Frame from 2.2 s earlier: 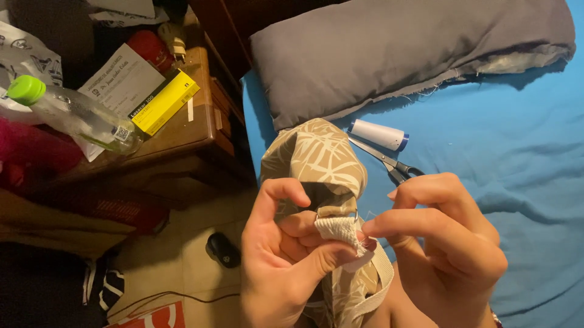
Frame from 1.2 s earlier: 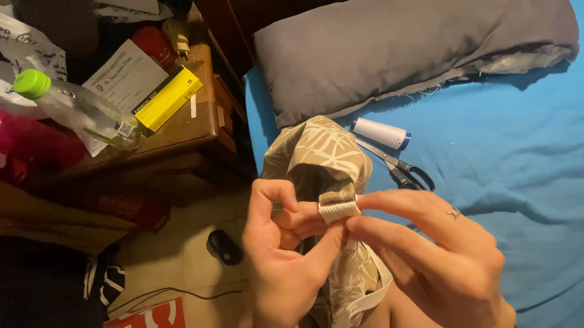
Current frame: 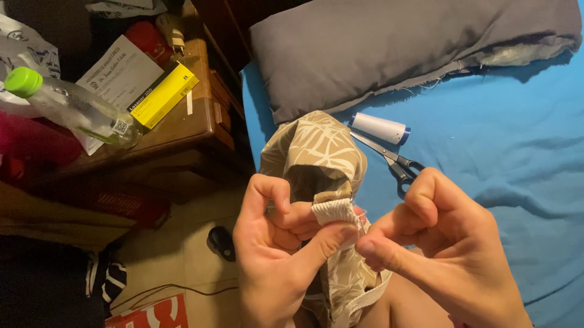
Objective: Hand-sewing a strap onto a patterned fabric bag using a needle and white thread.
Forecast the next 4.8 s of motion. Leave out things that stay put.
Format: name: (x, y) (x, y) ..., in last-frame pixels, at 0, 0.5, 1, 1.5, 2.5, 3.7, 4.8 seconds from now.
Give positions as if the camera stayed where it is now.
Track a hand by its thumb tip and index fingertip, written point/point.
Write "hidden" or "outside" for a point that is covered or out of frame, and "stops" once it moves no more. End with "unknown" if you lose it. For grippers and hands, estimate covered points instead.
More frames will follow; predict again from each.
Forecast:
sewing needle with white thread: (360, 235) (380, 226) (379, 284) (417, 183) (393, 208) (385, 222) (356, 216)
left hand: (349, 226)/(289, 214) (348, 226)/(286, 215) (341, 231)/(283, 215) (333, 227)/(277, 215) (324, 218)/(274, 212) (324, 217)/(270, 210) (338, 221)/(284, 214)
right hand: (363, 243)/(431, 231) (390, 224)/(455, 221) (381, 275)/(437, 258) (421, 183)/(439, 170) (396, 216)/(400, 205) (394, 222)/(414, 211) (361, 230)/(371, 231)

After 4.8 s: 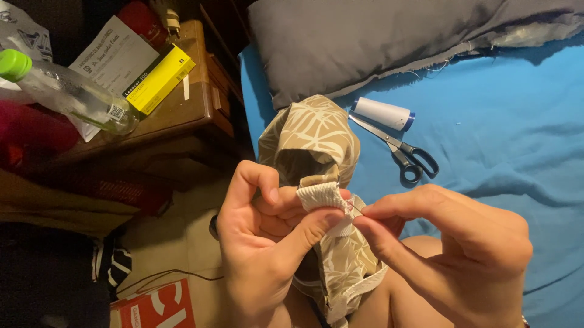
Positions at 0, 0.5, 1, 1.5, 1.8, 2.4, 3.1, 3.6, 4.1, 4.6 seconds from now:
beige leaf-patterned fabric bag with white strap: (319, 188) (323, 189) (318, 189) (316, 188) (316, 186) (314, 187) (318, 192) (321, 251) outside outside
sewing needle with white thread: (354, 208) (392, 172) (501, 127) (564, 98) (497, 129) (366, 190) (424, 204) (383, 222) (418, 282) outside
left hand: (335, 213)/(278, 205) (342, 212)/(283, 204) (323, 206)/(269, 201) (320, 203)/(266, 198) (322, 203)/(269, 198) (333, 208)/(276, 201) (365, 226)/(339, 216) (330, 234)/(315, 216) unknown
right hand: (359, 222)/(370, 223) (394, 194)/(408, 166) (498, 141)/(483, 135) (542, 110)/(534, 114) (367, 184)/(360, 161) (384, 183)/(380, 196) (432, 203)/(436, 209) (392, 225)/(391, 232) (421, 281)/(422, 289) outside

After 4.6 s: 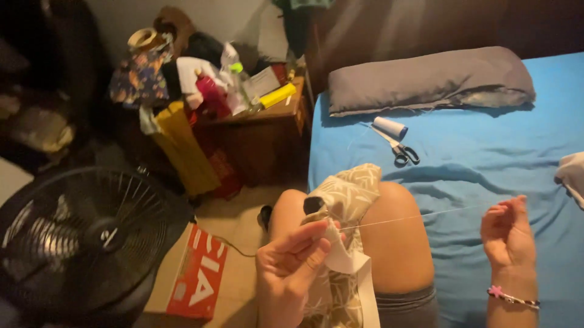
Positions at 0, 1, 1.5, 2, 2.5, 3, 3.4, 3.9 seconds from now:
beige leaf-patterned fabric bag with white strap: (339, 239) (341, 230) (333, 227) (335, 225) (342, 225) (349, 227) (347, 229) (345, 230)
sewing needle with white thread: (516, 199) (424, 283) (410, 285) (407, 283) (416, 294) (411, 300) (404, 291) (406, 285)
left hand: (329, 248)/(329, 226) (387, 301)/(378, 277) (391, 303)/(379, 279) (391, 302)/(379, 278) (390, 313)/(377, 294) (392, 319)/(377, 297) (397, 324)/(384, 298) (402, 319)/(389, 295)
right hand: (515, 194)/(511, 201) (446, 263)/(430, 277) (428, 258)/(422, 282) (426, 258)/(418, 279) (437, 266)/(430, 288) (430, 280)/(424, 293) (436, 282)/(419, 289) (416, 276)/(414, 284)

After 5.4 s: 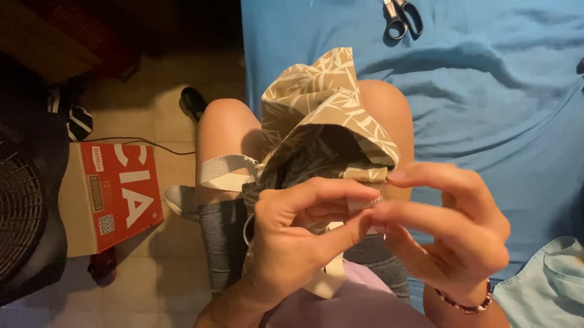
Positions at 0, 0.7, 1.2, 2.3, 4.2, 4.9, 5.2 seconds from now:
sewing needle with white thread: (384, 228) (404, 209) (401, 210) (394, 201) (276, 201) (267, 211) (262, 209)
left hand: (374, 219)/(373, 195) (385, 228)/(377, 194) (386, 228)/(382, 195) (377, 231)/(375, 192) (285, 177)/(283, 191) (279, 184)/(301, 183) (279, 199)/(310, 182)
right hand: (390, 215)/(391, 204) (444, 201)/(415, 199) (420, 182)/(416, 203) (441, 206)/(427, 206) (378, 271)/(365, 248) (301, 195)/(317, 203) (278, 214)/(301, 201)

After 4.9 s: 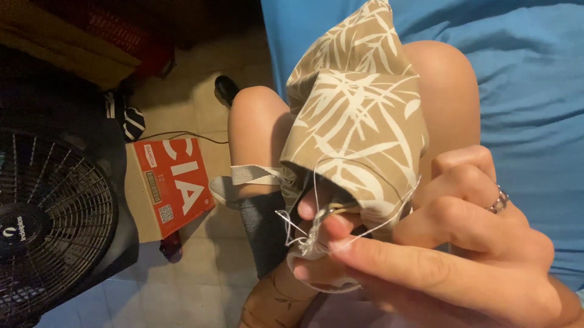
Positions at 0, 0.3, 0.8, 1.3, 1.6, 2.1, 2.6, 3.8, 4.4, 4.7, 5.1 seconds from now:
beige leaf-patterned fabric bag with white strap: (354, 137) (350, 137) (335, 146) (331, 152) (332, 146) (323, 150) (321, 153) (328, 156) (344, 162) (347, 158) (343, 162)
sewing needle with white thread: (294, 225) (288, 223) (341, 233) (323, 198) (335, 192) (350, 221) (354, 220) (352, 222) (461, 264) (446, 255) (425, 242)
left hand: (307, 191)/(331, 193) (308, 209)/(341, 191) (317, 222)/(372, 245) (317, 218)/(311, 201) (336, 229)/(342, 218) (360, 242)/(364, 239) (362, 244)/(367, 233) (356, 238)/(362, 234) (350, 233)/(356, 222) (352, 225)/(359, 214) (344, 224)/(352, 217)
right hand: (328, 214)/(348, 224) (301, 243)/(326, 228) (359, 225)/(299, 191) (320, 212)/(320, 200) (349, 184)/(327, 198) (357, 208)/(363, 223) (350, 202)/(360, 216) (364, 172)/(367, 214) (508, 284)/(486, 259) outside (467, 176)/(427, 158)

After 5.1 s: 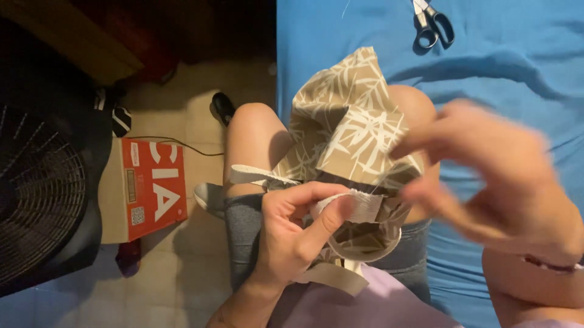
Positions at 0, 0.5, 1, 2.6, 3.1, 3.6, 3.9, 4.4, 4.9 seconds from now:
sewing needle with white thread: (408, 222) (388, 198) (380, 201) (467, 133) (446, 155) (418, 186) (395, 210) (389, 217) (386, 218)
left hand: (348, 202)/(353, 200) (347, 208)/(349, 207) (350, 210)/(351, 210) (337, 213)/(340, 209) (337, 212)/(337, 210) (351, 215)/(352, 213) (356, 220)/(357, 221) (353, 225)/(357, 224) (352, 226)/(356, 225)
right hand: (439, 179)/(410, 165) (398, 192)/(393, 192) (394, 185)/(390, 202) (469, 126)/(467, 126) unknown

